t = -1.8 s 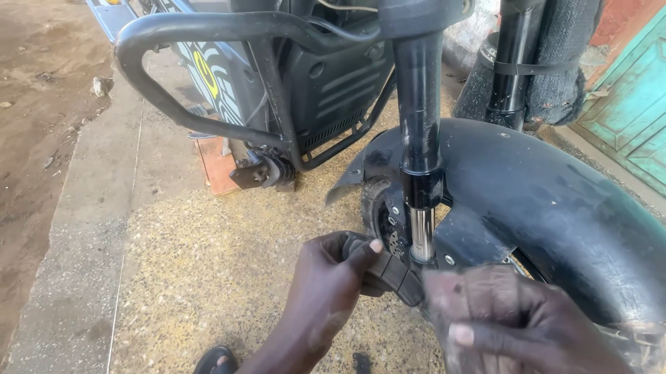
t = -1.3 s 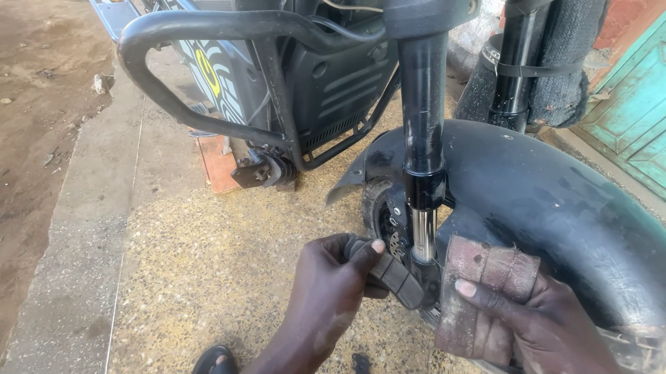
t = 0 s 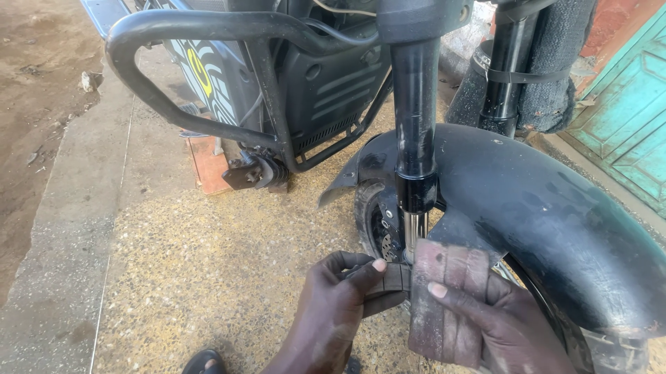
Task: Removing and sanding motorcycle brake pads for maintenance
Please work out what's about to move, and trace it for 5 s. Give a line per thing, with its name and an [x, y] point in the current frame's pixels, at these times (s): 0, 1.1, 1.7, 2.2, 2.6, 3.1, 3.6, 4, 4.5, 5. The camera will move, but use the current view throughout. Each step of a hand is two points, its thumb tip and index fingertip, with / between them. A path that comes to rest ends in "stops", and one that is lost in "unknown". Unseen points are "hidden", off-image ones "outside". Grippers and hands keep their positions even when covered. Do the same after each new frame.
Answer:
folded reddish sandpaper: [448, 301] [440, 293] [435, 294] [440, 290] [429, 300] [436, 289] [438, 293] [434, 296] [433, 294] [429, 301]
left hand: [384, 261]/[372, 264] [402, 282]/[402, 268] [398, 278]/[398, 258] [399, 286]/[401, 267] [395, 279]/[397, 258] [394, 287]/[402, 264] [385, 274]/[387, 257] [397, 283]/[401, 267] [397, 283]/[401, 267] [400, 290]/[403, 274]
right hand: [429, 285]/[417, 265] [422, 287]/[418, 257] [418, 284]/[419, 261] [422, 284]/[421, 264] [412, 286]/[409, 256] [417, 288]/[419, 261] [411, 284]/[414, 263] [412, 283]/[413, 260] [410, 282]/[416, 259] [423, 281]/[424, 264]

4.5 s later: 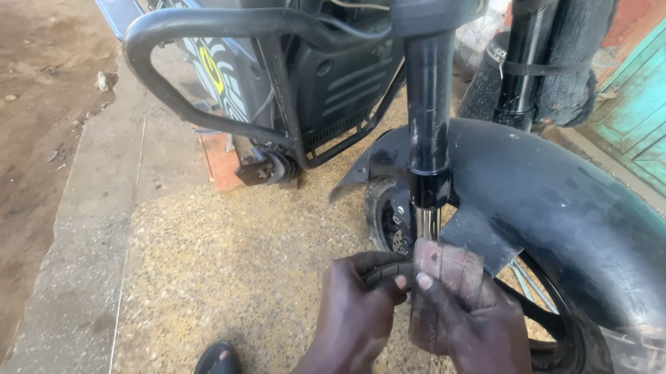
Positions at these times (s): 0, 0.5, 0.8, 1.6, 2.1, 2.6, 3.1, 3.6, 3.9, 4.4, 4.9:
dark grooved brake pad: [398, 273] [391, 266] [386, 268] [390, 265] [371, 248] [402, 286] [413, 305] [403, 273] [402, 275] [408, 277] [413, 292]
folded reddish sandpaper: [445, 291] [441, 298] [445, 293] [439, 304] [422, 313] [448, 305] [470, 319] [457, 299] [442, 302] [442, 305] [455, 298]
left hand: [408, 280]/[412, 264] [411, 287]/[415, 271] [393, 269]/[396, 254] [399, 273]/[403, 258] [369, 242]/[376, 235] [394, 281]/[415, 270] [410, 285]/[421, 306] [385, 262]/[393, 269] [395, 266]/[405, 276] [408, 272]/[428, 277] [407, 284]/[423, 294]
right hand: [422, 279]/[427, 256] [435, 278]/[436, 261] [428, 283]/[428, 276] [418, 288]/[425, 278] [420, 284]/[420, 276] [434, 303]/[427, 276] [448, 324]/[457, 332] [441, 290]/[445, 290] [427, 286]/[420, 278] [425, 291]/[422, 297] [433, 283]/[428, 275]

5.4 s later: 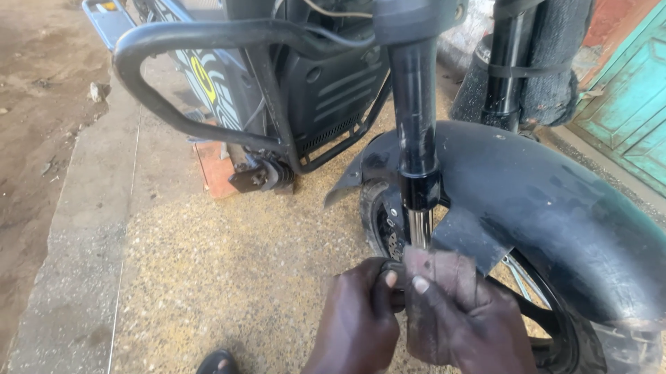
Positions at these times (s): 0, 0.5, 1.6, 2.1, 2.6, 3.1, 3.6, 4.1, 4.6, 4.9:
dark grooved brake pad: [398, 274] [402, 277] [408, 258] [411, 267] [419, 273] [396, 287] [395, 283] [389, 283] [388, 281] [395, 275]
folded reddish sandpaper: [439, 299] [438, 300] [487, 289] [498, 291] [489, 278] [421, 304] [423, 299] [417, 299] [422, 297] [392, 324]
left hand: [393, 274]/[409, 287] [392, 282]/[403, 297] [376, 257]/[397, 258] [380, 267]/[403, 268] [412, 302]/[417, 264] [410, 310]/[419, 277] [402, 307]/[418, 274] [403, 304]/[408, 269] [395, 311]/[402, 272] [390, 298]/[395, 266]
right hand: [415, 292]/[408, 279] [414, 289]/[407, 264] [475, 274]/[471, 250] [480, 273]/[477, 248] [462, 278]/[466, 245] [416, 318]/[400, 272] [415, 308]/[403, 266] [422, 323]/[403, 264] [416, 316]/[397, 273] [405, 326]/[390, 276]

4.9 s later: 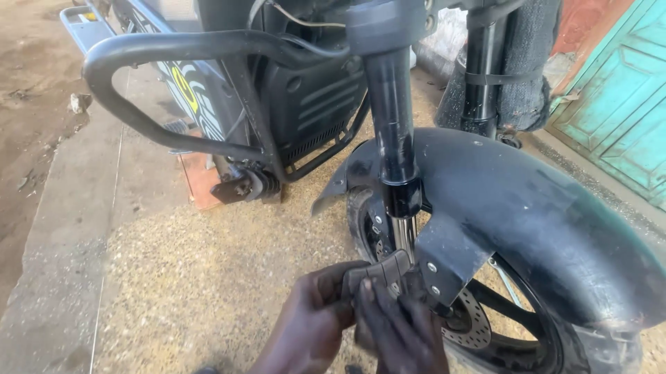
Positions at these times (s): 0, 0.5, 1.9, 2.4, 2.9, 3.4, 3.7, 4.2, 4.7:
dark grooved brake pad: [379, 275] [372, 287] [334, 317] [331, 305] stops
folded reddish sandpaper: [377, 324] [419, 322] [366, 329] [349, 346] stops
left hand: [374, 299]/[379, 266] [332, 288]/[364, 267] [340, 274]/[345, 297] [330, 270]/[347, 293] [332, 278]/[346, 295] [337, 282]/[340, 298] stops
right hand: [390, 326]/[374, 277] [397, 337]/[378, 293] [365, 343]/[341, 309] [347, 349]/[324, 310] [348, 351]/[326, 312] [343, 356]/[325, 309] [344, 354]/[326, 310] [345, 354]/[328, 311] [340, 354]/[327, 309]

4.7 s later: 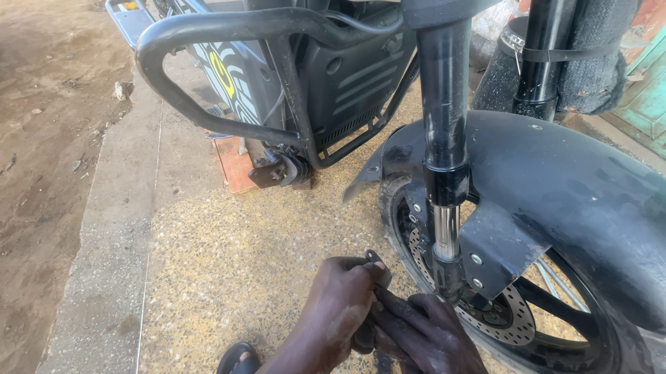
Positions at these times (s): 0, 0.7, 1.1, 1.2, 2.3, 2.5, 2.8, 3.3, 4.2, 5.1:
dark grooved brake pad: [375, 291] [375, 293] [373, 310] [373, 300] [381, 290] [381, 302] [381, 297] [379, 299] [374, 300] [404, 293]
folded reddish sandpaper: [389, 339] [389, 341] [399, 329] [393, 337] [398, 335] [408, 329] [398, 339] [399, 335] [423, 307] [451, 302]
left hand: [384, 273]/[384, 290] [375, 275]/[387, 286] [375, 284]/[390, 292] [377, 282]/[384, 288] [384, 260]/[396, 278] [382, 259]/[402, 271] [384, 256]/[404, 271] [382, 260]/[397, 270] [368, 277]/[397, 276] [397, 319]/[411, 302]
right hand: [383, 346]/[369, 299] [385, 346]/[368, 297] [408, 337]/[383, 290] [403, 338]/[381, 294] [391, 341]/[381, 300] [410, 328]/[389, 281] [393, 330]/[394, 283] [401, 328]/[390, 285] [422, 318]/[396, 276] [429, 279]/[414, 268]

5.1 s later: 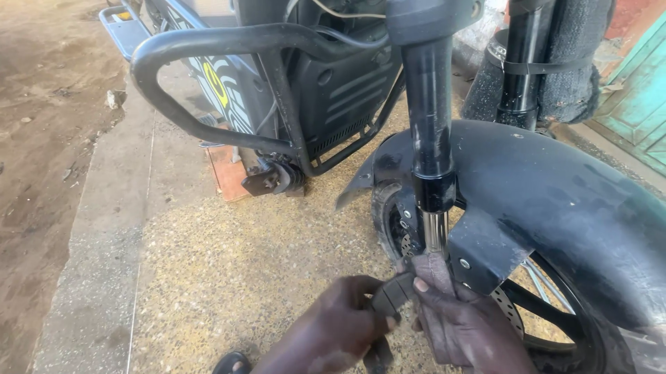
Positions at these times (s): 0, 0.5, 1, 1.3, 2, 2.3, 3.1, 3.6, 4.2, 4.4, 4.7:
dark grooved brake pad: [393, 295] [388, 288] [391, 291] [393, 274] [381, 292] [381, 304] [383, 303] [380, 304] [381, 298] [379, 286] [377, 278]
folded reddish sandpaper: [439, 303] [410, 306] [411, 310] [432, 288] [403, 312] [401, 321] [399, 319] [396, 319] [401, 315] [403, 307] [403, 300]
left hand: [387, 320]/[400, 304] [376, 316]/[394, 317] [373, 314]/[399, 308] [375, 294]/[388, 285] [379, 286]/[394, 305] [378, 301]/[393, 306] [386, 313]/[391, 314] [388, 311]/[387, 312] [375, 299]/[387, 311] [376, 292]/[389, 308] [384, 282]/[400, 285]
right hand: [417, 281]/[403, 271] [405, 324]/[387, 279] [420, 320]/[393, 283] [430, 296]/[424, 252] [397, 330]/[389, 272] [401, 322]/[390, 277] [397, 331]/[391, 277] [397, 324]/[389, 280] [399, 323]/[398, 271] [411, 329]/[399, 270] [415, 324]/[400, 270]

